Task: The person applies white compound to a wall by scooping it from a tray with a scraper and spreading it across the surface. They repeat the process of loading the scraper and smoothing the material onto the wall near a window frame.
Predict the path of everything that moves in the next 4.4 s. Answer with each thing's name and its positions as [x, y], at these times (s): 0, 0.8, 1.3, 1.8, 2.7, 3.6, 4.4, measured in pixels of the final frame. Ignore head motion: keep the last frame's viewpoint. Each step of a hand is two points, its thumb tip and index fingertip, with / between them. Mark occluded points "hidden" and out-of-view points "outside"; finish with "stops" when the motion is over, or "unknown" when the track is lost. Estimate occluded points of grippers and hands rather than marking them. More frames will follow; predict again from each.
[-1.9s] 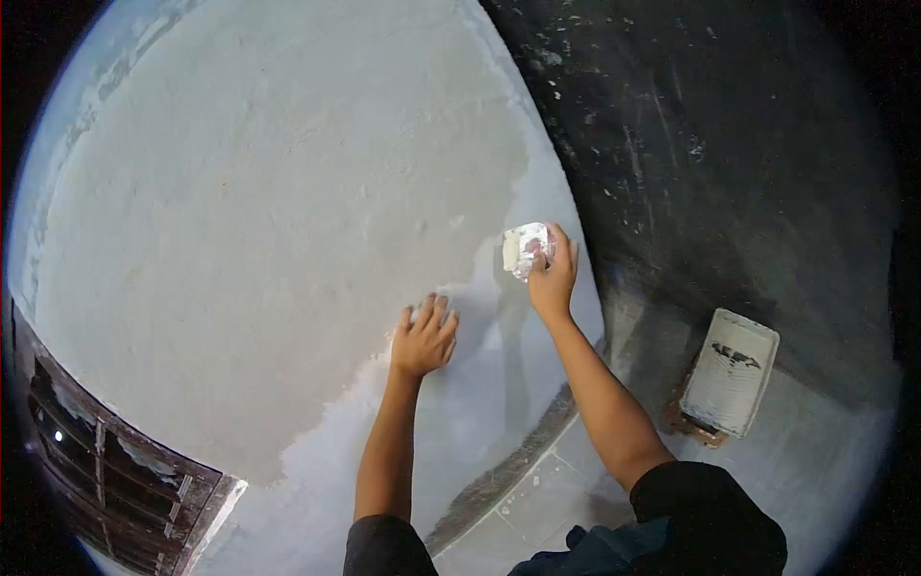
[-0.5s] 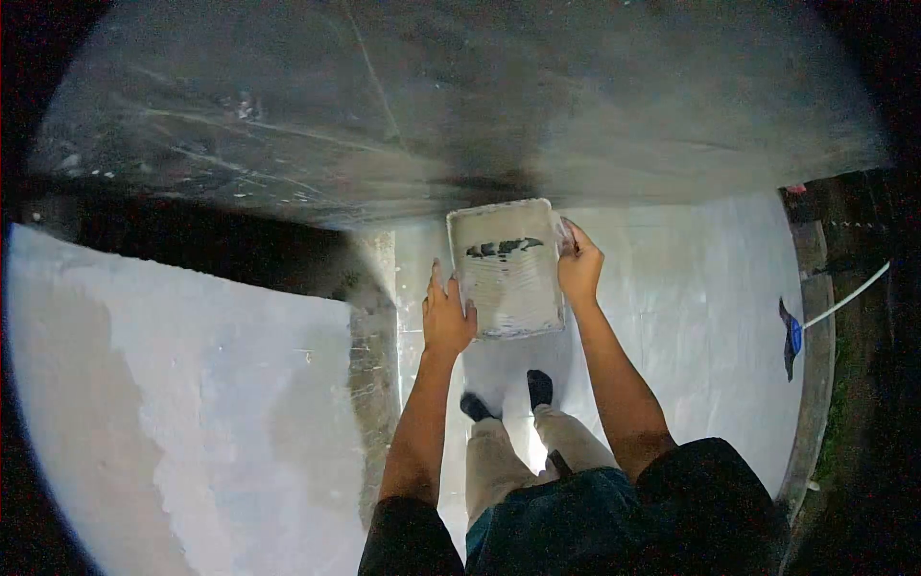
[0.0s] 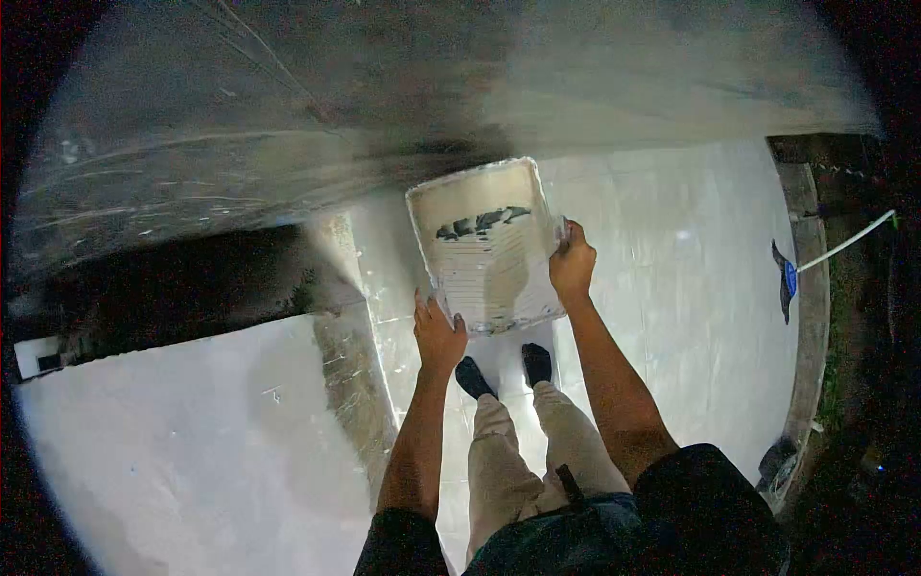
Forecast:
red and white plastic scraper: [560, 235] [510, 215] [494, 230] [486, 216] [491, 251] [525, 435] outside
left hand: [457, 319]/[430, 294] [455, 302]/[423, 284] [447, 297]/[431, 286] [447, 294]/[430, 285] [448, 290]/[429, 284] [509, 512]/[473, 522] outside
right hand: [565, 246]/[566, 222] [507, 230]/[515, 209] [498, 242]/[490, 220] [503, 225]/[480, 210] [503, 258]/[482, 247] [546, 419]/[525, 414] outside

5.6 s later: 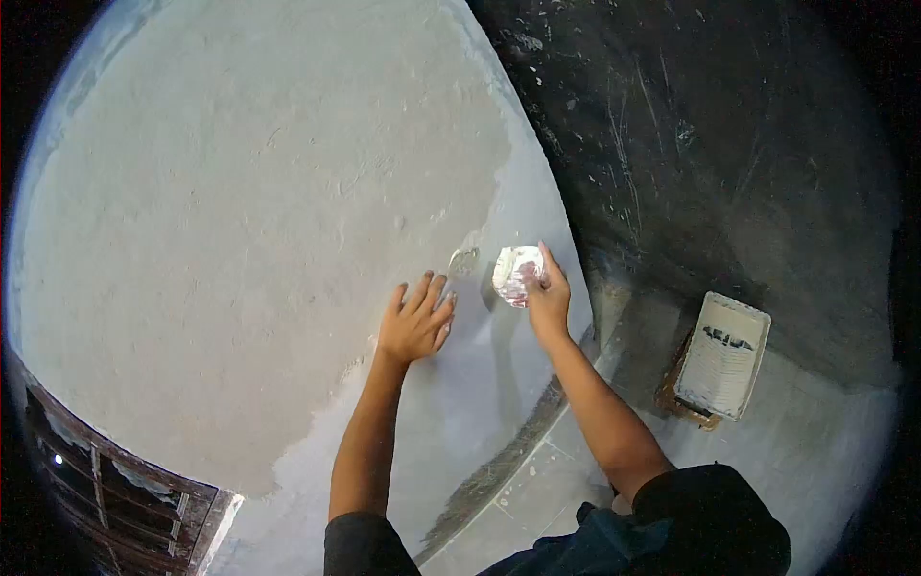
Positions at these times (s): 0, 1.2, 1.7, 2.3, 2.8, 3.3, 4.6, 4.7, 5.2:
red and white plastic scraper: [520, 275] [508, 215] [472, 233] [488, 226] [517, 208] [493, 234] [506, 235] [480, 239] [488, 212]
left hand: [448, 319]/[450, 296] [458, 298]/[459, 274] [452, 297]/[451, 275] [462, 298]/[461, 277] [459, 296]/[458, 277] [455, 299]/[454, 281] stops
right hand: [528, 277]/[539, 246] [519, 219]/[512, 197] [502, 222]/[496, 200] [501, 230]/[498, 204] [516, 214]/[518, 190] [511, 233]/[518, 204] [517, 233]/[529, 209] [490, 240]/[498, 216] [508, 215]/[498, 198]

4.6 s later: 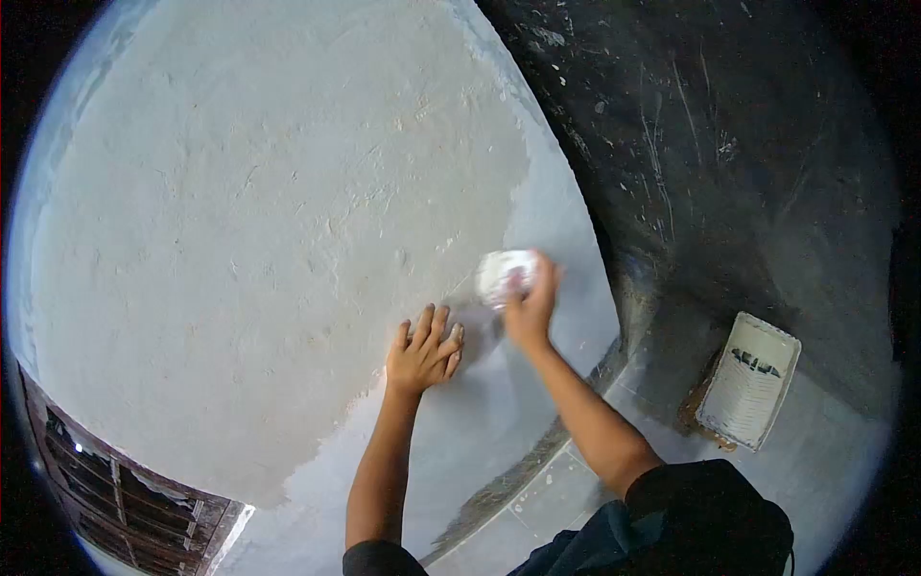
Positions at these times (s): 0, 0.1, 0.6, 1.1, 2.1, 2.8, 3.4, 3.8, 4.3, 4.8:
red and white plastic scraper: [508, 278] [478, 283] [482, 262] [448, 259] [468, 269] [550, 250] [542, 271] [601, 289] [740, 304] [789, 317]
left hand: [456, 346]/[454, 326] [451, 345]/[449, 325] [448, 348]/[447, 329] [446, 355]/[441, 339] [448, 349]/[443, 330] [455, 348]/[452, 330] [450, 360]/[452, 343] [544, 350]/[542, 326] [712, 331]/[711, 303] [748, 333]/[745, 312]
right hand: [522, 275]/[536, 248] [489, 284]/[499, 257] [506, 265]/[494, 246] [469, 264]/[445, 259] [490, 272]/[467, 263] [543, 249]/[555, 231] [553, 271]/[570, 250] [612, 293]/[623, 270] [748, 308]/[749, 295] [789, 320]/[789, 308]

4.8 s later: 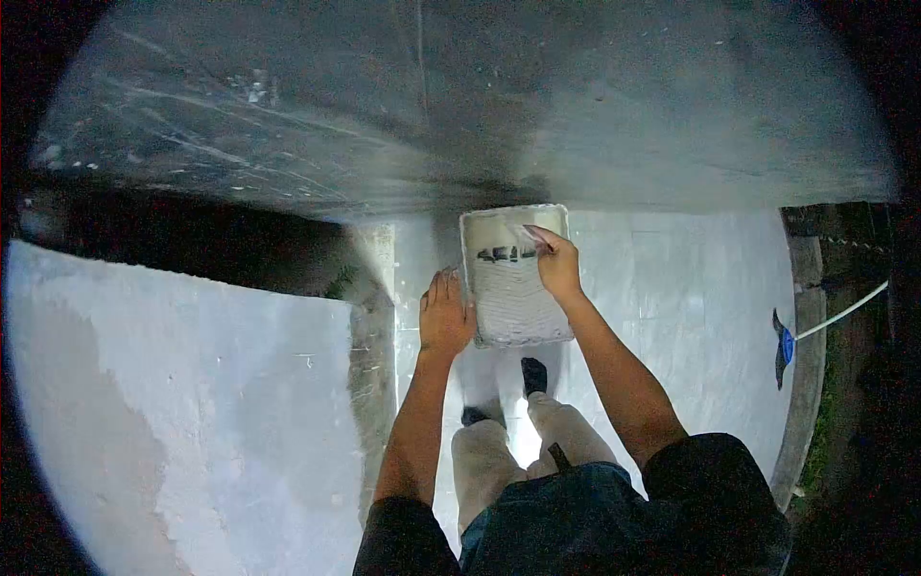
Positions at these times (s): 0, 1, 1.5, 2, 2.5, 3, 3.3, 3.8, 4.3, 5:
red and white plastic scraper: [535, 238] [517, 243] [515, 244] [513, 260] [506, 293] [410, 346] [317, 460] [254, 561] outside outside
left hand: [469, 300]/[451, 272] [470, 318]/[478, 324] [481, 315]/[488, 318] [484, 313]/[490, 312] [473, 318]/[484, 316] [379, 387]/[351, 381] [299, 508]/[265, 496] outside outside outside
right hand: [538, 243]/[530, 226] [527, 252]/[513, 240] [524, 253]/[511, 241] [518, 267]/[509, 259] [514, 290]/[508, 279] [425, 336]/[412, 324] [332, 456]/[318, 446] [267, 564]/[249, 552] outside outside

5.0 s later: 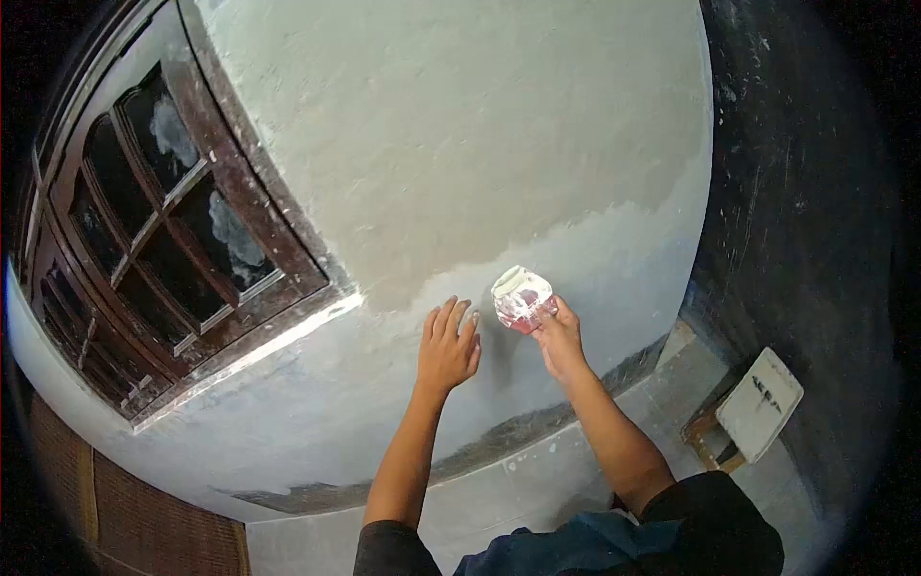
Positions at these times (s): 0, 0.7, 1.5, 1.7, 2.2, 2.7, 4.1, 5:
red and white plastic scraper: [522, 300] [427, 315] [400, 331] [393, 360] [387, 306] [460, 263] [397, 297] [375, 286]
left hand: [474, 339]/[475, 314] [342, 308]/[316, 271] [337, 314]/[293, 273] [335, 316]/[292, 274] [359, 319]/[329, 274] [362, 313]/[338, 271] [357, 319]/[334, 278] [353, 321]/[332, 278]
right hand: [538, 308]/[530, 293] [441, 342]/[443, 322] [388, 352]/[386, 339] [399, 379]/[397, 365] [394, 319]/[389, 286] [463, 271]/[465, 245] [422, 299]/[422, 273] [388, 295]/[391, 263]

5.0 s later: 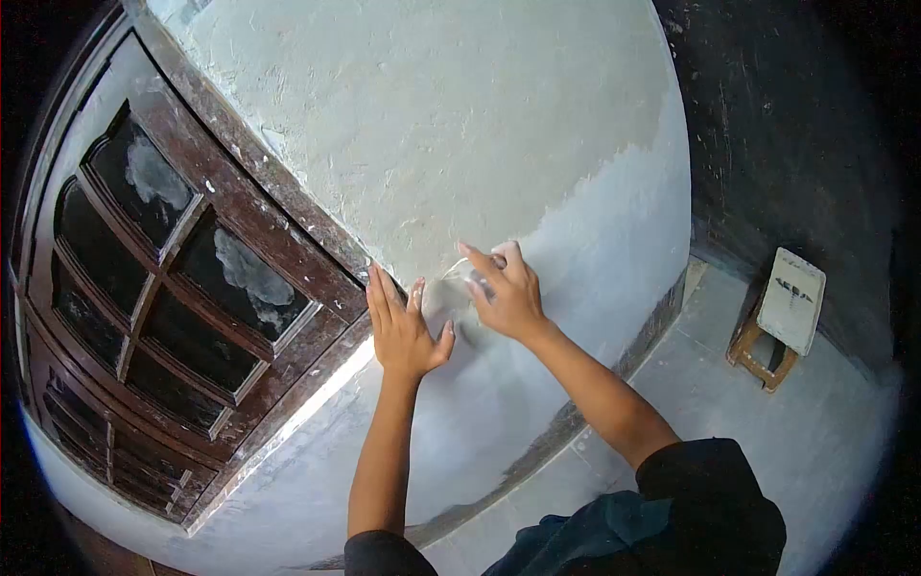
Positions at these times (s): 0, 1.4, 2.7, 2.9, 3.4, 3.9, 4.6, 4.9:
red and white plastic scraper: [469, 272] [520, 250] [690, 273] [732, 269] [832, 257] [847, 249] [826, 238] [819, 240]
left hand: [447, 322]/[417, 276] [449, 335]/[425, 288] [647, 319]/[651, 290] [697, 300]/[701, 274] [812, 264]/[809, 241] [825, 249]/[823, 228] [794, 240]/[792, 224] [798, 247]/[798, 233]
right hand: [485, 278]/[483, 240] [528, 249]/[541, 222] [700, 276]/[716, 252] [741, 267]/[751, 252] [835, 259]/[841, 252] [851, 252]/[853, 245] [828, 242]/[829, 235] [820, 244]/[819, 236]

